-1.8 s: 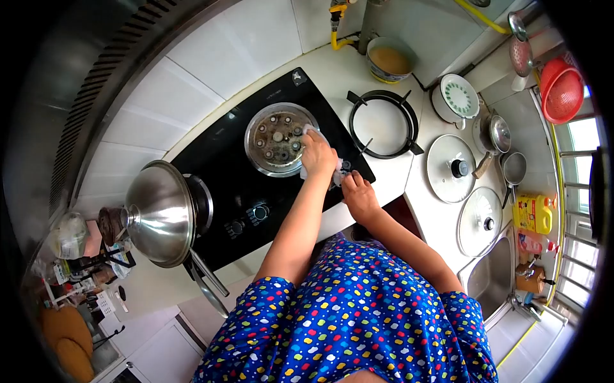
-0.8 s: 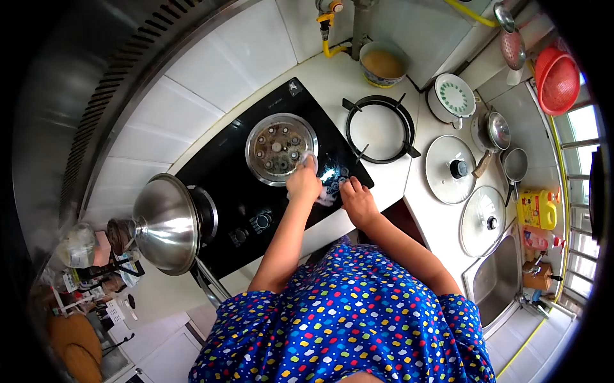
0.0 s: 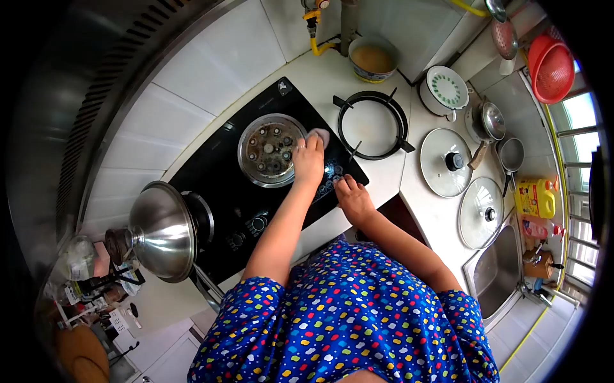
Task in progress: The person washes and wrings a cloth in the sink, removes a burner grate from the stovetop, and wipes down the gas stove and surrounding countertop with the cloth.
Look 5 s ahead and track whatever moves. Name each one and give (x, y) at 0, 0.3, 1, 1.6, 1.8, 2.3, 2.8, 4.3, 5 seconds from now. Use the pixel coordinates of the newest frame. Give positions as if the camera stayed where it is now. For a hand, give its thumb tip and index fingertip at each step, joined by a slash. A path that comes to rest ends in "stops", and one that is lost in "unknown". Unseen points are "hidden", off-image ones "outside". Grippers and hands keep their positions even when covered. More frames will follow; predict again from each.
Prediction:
pale grey-pink cleaning cloth: (318, 139) (314, 180) (322, 233) (269, 234) (257, 244) (254, 249) (254, 245) (276, 193) (300, 192)
left hand: (317, 150)/(318, 139) (307, 188)/(316, 180) (323, 228)/(328, 229) (280, 244)/(271, 232) (270, 255)/(258, 243) (264, 257)/(253, 247) (266, 255)/(256, 243) (289, 204)/(285, 197) (308, 210)/(308, 196)
right hand: (341, 198)/(337, 181) (342, 201)/(337, 181) (349, 190)/(339, 171) (325, 199)/(311, 186) (325, 201)/(312, 185) (326, 200)/(312, 184) (326, 201)/(311, 183) (326, 200)/(314, 183) (352, 203)/(339, 197)

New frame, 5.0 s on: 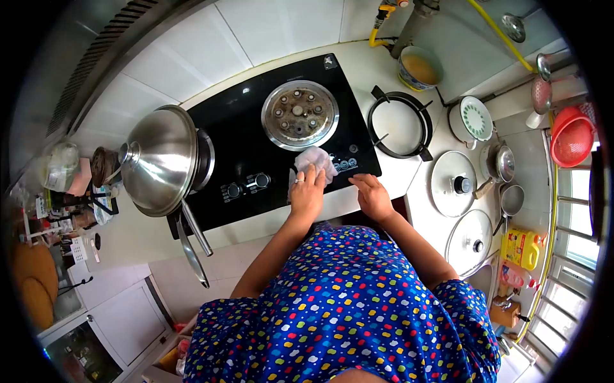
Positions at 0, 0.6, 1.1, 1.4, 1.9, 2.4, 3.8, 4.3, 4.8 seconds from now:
pale grey-pink cleaning cloth: (314, 164) (316, 175) (330, 153) (343, 145) (345, 148) (354, 129) (286, 151) (298, 148) (289, 149)
left hand: (316, 184)/(320, 170) (316, 192)/(319, 175) (340, 176)/(341, 155) (351, 165)/(353, 147) (345, 163)/(353, 153) (354, 149)/(363, 132) (299, 170)/(299, 155) (307, 166)/(309, 152) (297, 169)/(296, 152)
right hand: (362, 190)/(352, 179) (348, 168)/(348, 148) (377, 151)/(371, 127) (397, 199)/(393, 181) (399, 202)/(396, 186) (391, 200)/(388, 182) (352, 182)/(344, 176) (357, 181)/(348, 174) (343, 176)/(340, 162)

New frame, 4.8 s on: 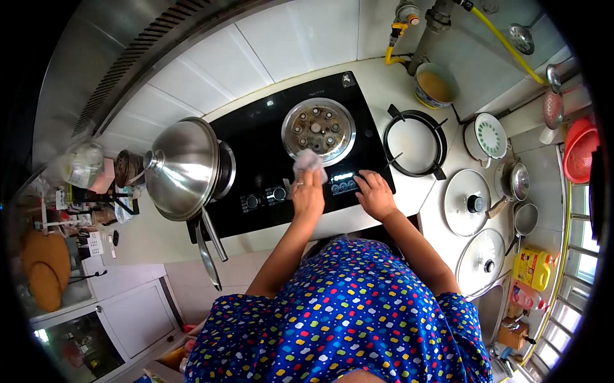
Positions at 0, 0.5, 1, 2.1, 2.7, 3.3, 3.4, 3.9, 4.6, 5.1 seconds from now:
pale grey-pink cleaning cloth: (308, 165) (284, 140) (293, 106) (347, 104) (318, 84) (322, 76) (332, 75) (316, 79) (296, 87) (271, 97)
left hand: (316, 184)/(315, 168) (292, 160)/(293, 142) (287, 123)/(301, 115) (342, 112)/(350, 117) (316, 90)/(325, 90) (319, 85)/(327, 82) (329, 89)/(339, 83) (306, 93)/(319, 81) (301, 89)/(305, 83) (271, 99)/(274, 93)

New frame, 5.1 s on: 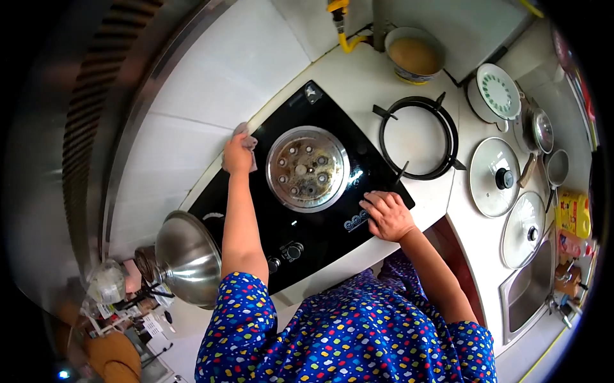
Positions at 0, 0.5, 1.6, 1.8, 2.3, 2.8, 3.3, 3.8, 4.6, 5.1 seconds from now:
pale grey-pink cleaning cloth: (245, 142) (290, 99) (322, 102) (305, 102) (255, 138) (313, 108) (305, 105) (259, 171) (290, 115) (315, 114)
left hand: (246, 144)/(246, 135) (290, 98)/(293, 87) (319, 115)/(327, 103) (304, 111)/(309, 98) (253, 141)/(256, 131) (303, 119)/(313, 112) (298, 118)/(306, 108) (263, 178)/(260, 167) (289, 121)/(292, 112) (315, 137)/(321, 125)

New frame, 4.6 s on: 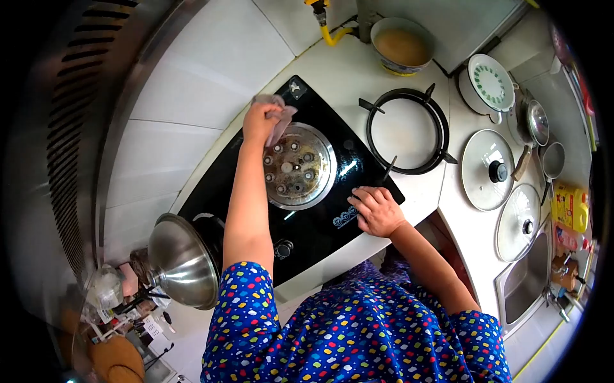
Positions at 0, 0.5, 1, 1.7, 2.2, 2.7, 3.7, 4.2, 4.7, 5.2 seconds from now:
pale grey-pink cleaning cloth: (275, 113) (300, 111) (268, 125) (260, 193) (251, 172) (292, 110) (251, 134) (316, 111) (314, 109) (314, 114)
left hand: (275, 119)/(277, 110) (301, 135)/(307, 122) (271, 139)/(271, 129) (268, 197)/(262, 189) (256, 175)/(253, 165) (293, 129)/(296, 119) (256, 136)/(256, 127) (317, 127)/(326, 129) (332, 132)/(327, 119) (326, 138)/(325, 120)
right hand: (361, 216)/(352, 198) (362, 218)/(351, 199) (361, 216)/(351, 198) (360, 216)/(351, 198) (360, 215)/(351, 198) (361, 216)/(352, 198) (362, 216)/(352, 197) (362, 215)/(352, 198) (351, 160)/(348, 141) (356, 183)/(353, 175)

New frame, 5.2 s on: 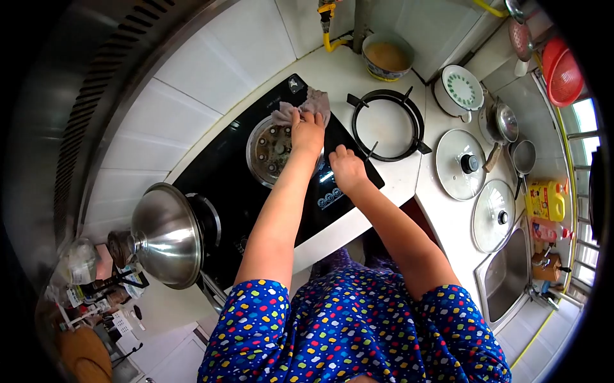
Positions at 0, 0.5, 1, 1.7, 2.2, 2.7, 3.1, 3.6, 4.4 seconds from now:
pale grey-pink cleaning cloth: (307, 107) (324, 130) (313, 161) (249, 168) (249, 159) (279, 183) (245, 188) (325, 198) (359, 218)
left hand: (315, 128)/(316, 113) (329, 154)/(329, 137) (314, 185)/(315, 170) (241, 169)/(244, 163) (265, 168)/(258, 155) (304, 196)/(291, 179) (260, 191)/(245, 176) (314, 209)/(309, 188) (350, 216)/(356, 203)
right hand: (340, 168)/(337, 161) (355, 204)/(351, 199) (354, 198)/(351, 196) (358, 191)/(356, 189) (361, 193)/(356, 189) (359, 192)/(354, 187) (357, 189)/(354, 185) (360, 191)/(358, 189) (368, 183)/(369, 175)

